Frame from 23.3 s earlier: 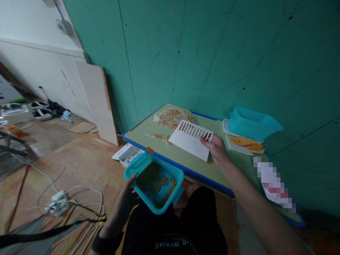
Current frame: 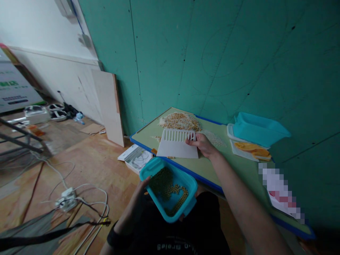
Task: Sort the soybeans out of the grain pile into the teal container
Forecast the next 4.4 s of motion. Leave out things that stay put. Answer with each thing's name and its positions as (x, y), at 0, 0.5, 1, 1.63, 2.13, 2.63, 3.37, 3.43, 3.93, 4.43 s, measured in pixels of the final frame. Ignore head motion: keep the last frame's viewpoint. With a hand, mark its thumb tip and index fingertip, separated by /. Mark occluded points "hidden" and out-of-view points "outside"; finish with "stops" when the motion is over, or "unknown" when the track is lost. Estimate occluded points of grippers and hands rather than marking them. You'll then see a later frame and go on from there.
teal container with beans: (169, 189) (171, 189) (161, 185) (161, 185) (162, 184) (162, 185) (162, 184) (162, 184) (161, 184) (158, 182)
white slotted plastic scraper: (177, 144) (183, 149) (179, 139) (178, 141) (177, 142) (175, 144) (184, 147) (182, 151) (196, 147) (193, 142)
left hand: (152, 176)/(156, 173) (151, 173)/(155, 168) (141, 176)/(146, 173) (142, 175)/(147, 174) (143, 173)/(148, 175) (142, 173)/(147, 175) (142, 174)/(150, 176) (143, 175)/(150, 177) (141, 175)/(149, 177) (139, 173)/(145, 173)
right hand: (184, 142)/(186, 140) (190, 147)/(194, 147) (185, 138)/(189, 138) (183, 139)/(188, 139) (181, 140)/(187, 140) (181, 142)/(186, 142) (190, 148)/(194, 150) (188, 152)/(192, 155) (202, 148)/(206, 150) (198, 139)/(202, 140)

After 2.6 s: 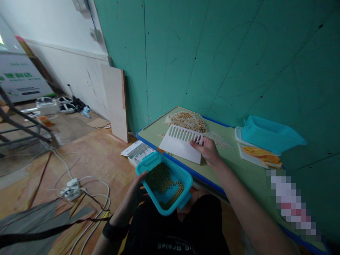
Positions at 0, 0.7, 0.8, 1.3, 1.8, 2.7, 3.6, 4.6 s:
teal container with beans: (165, 183) (165, 182) (166, 183) (165, 183) (162, 181) hidden (159, 180) (157, 178)
white slotted plastic scraper: (181, 143) (191, 148) (189, 151) (203, 149) (200, 143) (194, 144) (189, 145) (180, 144)
right hand: (188, 142)/(192, 142) (198, 149)/(201, 151) (195, 153)/(199, 156) (210, 150)/(214, 152) (206, 140)/(210, 141) (200, 141)/(203, 141) (197, 142)/(200, 142) (187, 141)/(191, 142)

